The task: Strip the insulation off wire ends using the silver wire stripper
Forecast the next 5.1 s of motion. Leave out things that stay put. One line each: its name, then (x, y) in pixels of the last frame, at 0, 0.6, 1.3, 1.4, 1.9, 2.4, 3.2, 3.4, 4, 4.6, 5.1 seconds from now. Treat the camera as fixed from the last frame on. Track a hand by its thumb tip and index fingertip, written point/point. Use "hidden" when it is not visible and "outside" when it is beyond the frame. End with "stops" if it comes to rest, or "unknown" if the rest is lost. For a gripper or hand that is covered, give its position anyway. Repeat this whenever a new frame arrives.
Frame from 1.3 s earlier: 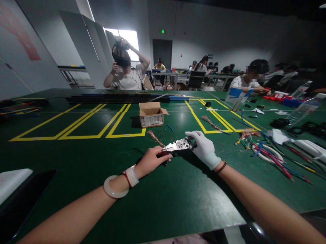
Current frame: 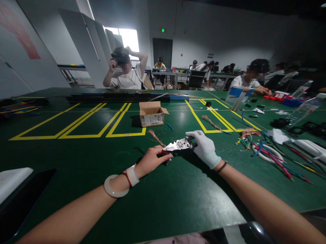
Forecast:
silver wire stripper: (182, 144) (183, 144) (181, 144) (181, 144) (181, 144) (183, 144) (186, 141) (189, 139) (187, 142) stops
blue wire with frayed copper end: (162, 144) (162, 144) (163, 144) (162, 144) (163, 144) (165, 144) (172, 146) stops
left hand: (173, 157)/(171, 160) (173, 157)/(171, 160) (172, 156)/(171, 160) (173, 157)/(171, 160) (172, 157)/(171, 161) (172, 155)/(173, 158) (170, 151)/(171, 158) stops
right hand: (194, 144)/(187, 135) (193, 145)/(187, 135) (192, 142)/(185, 133) (191, 141)/(185, 134) (191, 140)/(186, 134) (191, 143)/(187, 139) (199, 140)/(190, 130) (202, 138)/(192, 126) (201, 141)/(190, 130) (200, 140)/(191, 133) (200, 139)/(191, 130)

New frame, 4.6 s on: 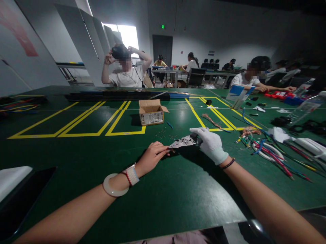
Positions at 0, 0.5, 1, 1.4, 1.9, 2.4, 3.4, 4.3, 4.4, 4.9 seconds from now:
blue wire with frayed copper end: (174, 146) (174, 146) (175, 146) (174, 146) (175, 147) (175, 148) (178, 151) stops

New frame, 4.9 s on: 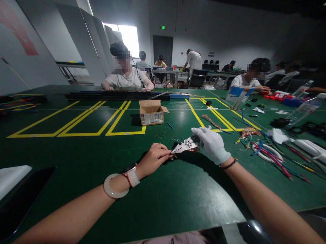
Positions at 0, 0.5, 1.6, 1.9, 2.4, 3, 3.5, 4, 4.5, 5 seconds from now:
silver wire stripper: (190, 144) (191, 141) (196, 131) (198, 124) (200, 128) (189, 135) (188, 136) (185, 139) stops
blue wire with frayed copper end: (179, 152) (175, 150) (166, 140) (167, 141) (167, 140) (167, 141) (167, 140) (166, 140) stops
left hand: (171, 155)/(174, 157) (173, 156)/(174, 162) (172, 150)/(174, 150) (170, 147)/(174, 148) (171, 147)/(174, 148) (171, 149)/(174, 148) (171, 149)/(173, 148) (171, 150)/(174, 150) stops
right hand: (199, 137)/(193, 131) (202, 134)/(195, 128) (197, 135)/(195, 126) (193, 137)/(191, 126) (189, 138)/(185, 134) (193, 141)/(186, 131) (198, 140)/(192, 127) (197, 141)/(191, 126) (198, 136)/(193, 126) (196, 137)/(191, 128)

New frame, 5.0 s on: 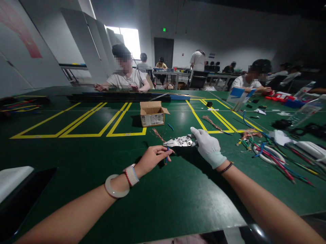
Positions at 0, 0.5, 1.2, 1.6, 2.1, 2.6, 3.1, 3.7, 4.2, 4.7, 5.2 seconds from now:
blue wire with frayed copper end: (165, 143) (166, 143) (169, 144) (167, 144) (169, 144) (171, 145) (167, 144) (167, 143) (164, 140) stops
left hand: (172, 152)/(173, 153) (172, 152)/(174, 153) (172, 153)/(174, 154) (174, 155)/(175, 155) (173, 154)/(174, 157) (173, 155)/(174, 161) (173, 153)/(172, 157) (169, 150)/(173, 147) (168, 148)/(170, 154) (169, 148)/(171, 150) (169, 148)/(171, 147)
right hand: (197, 139)/(192, 129) (199, 138)/(192, 129) (200, 139)/(193, 131) (201, 139)/(193, 128) (201, 139)/(192, 129) (203, 136)/(194, 128) (199, 139)/(193, 130) (197, 142)/(192, 131) (189, 149)/(188, 129) stops

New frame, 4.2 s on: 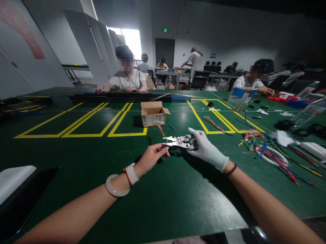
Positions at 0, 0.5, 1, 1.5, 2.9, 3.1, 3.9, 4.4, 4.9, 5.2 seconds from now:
blue wire with frayed copper end: (165, 140) (164, 140) (164, 140) (165, 140) (160, 141) (160, 141) (162, 141) (166, 141) (172, 146) (174, 148)
left hand: (169, 148)/(171, 154) (170, 148)/(171, 150) (170, 148)/(172, 147) (170, 149)/(172, 147) (170, 149)/(170, 151) (170, 148)/(169, 150) (171, 149)/(171, 149) (170, 150)/(172, 157) (170, 152)/(171, 159) (169, 153)/(173, 155)
right hand: (190, 149)/(189, 130) (190, 148)/(188, 132) (190, 147)/(188, 133) (194, 146)/(189, 133) (191, 143)/(185, 131) (191, 142)/(185, 131) (192, 141)/(186, 130) (197, 138)/(189, 127) (201, 137)/(192, 126) (201, 138)/(191, 129)

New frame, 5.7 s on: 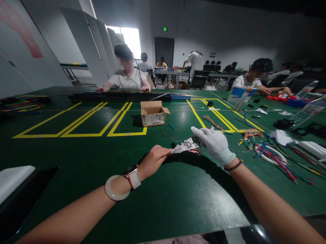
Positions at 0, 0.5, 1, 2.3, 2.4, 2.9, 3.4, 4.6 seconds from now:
blue wire with frayed copper end: (178, 151) (176, 150) (176, 150) (167, 142) (167, 142) (168, 141) (167, 141) (171, 144)
left hand: (168, 154)/(176, 153) (174, 155)/(176, 157) (175, 157)/(177, 158) (174, 154)/(177, 153) (174, 152)/(176, 155) (173, 150)/(175, 158) (172, 151)/(176, 151) (174, 153)/(178, 156)
right hand: (202, 138)/(193, 129) (205, 135)/(195, 127) (206, 133)/(197, 125) (197, 139)/(190, 130) (196, 140)/(190, 132) (190, 148)/(186, 144) (189, 153)/(193, 155) (199, 141)/(190, 129)

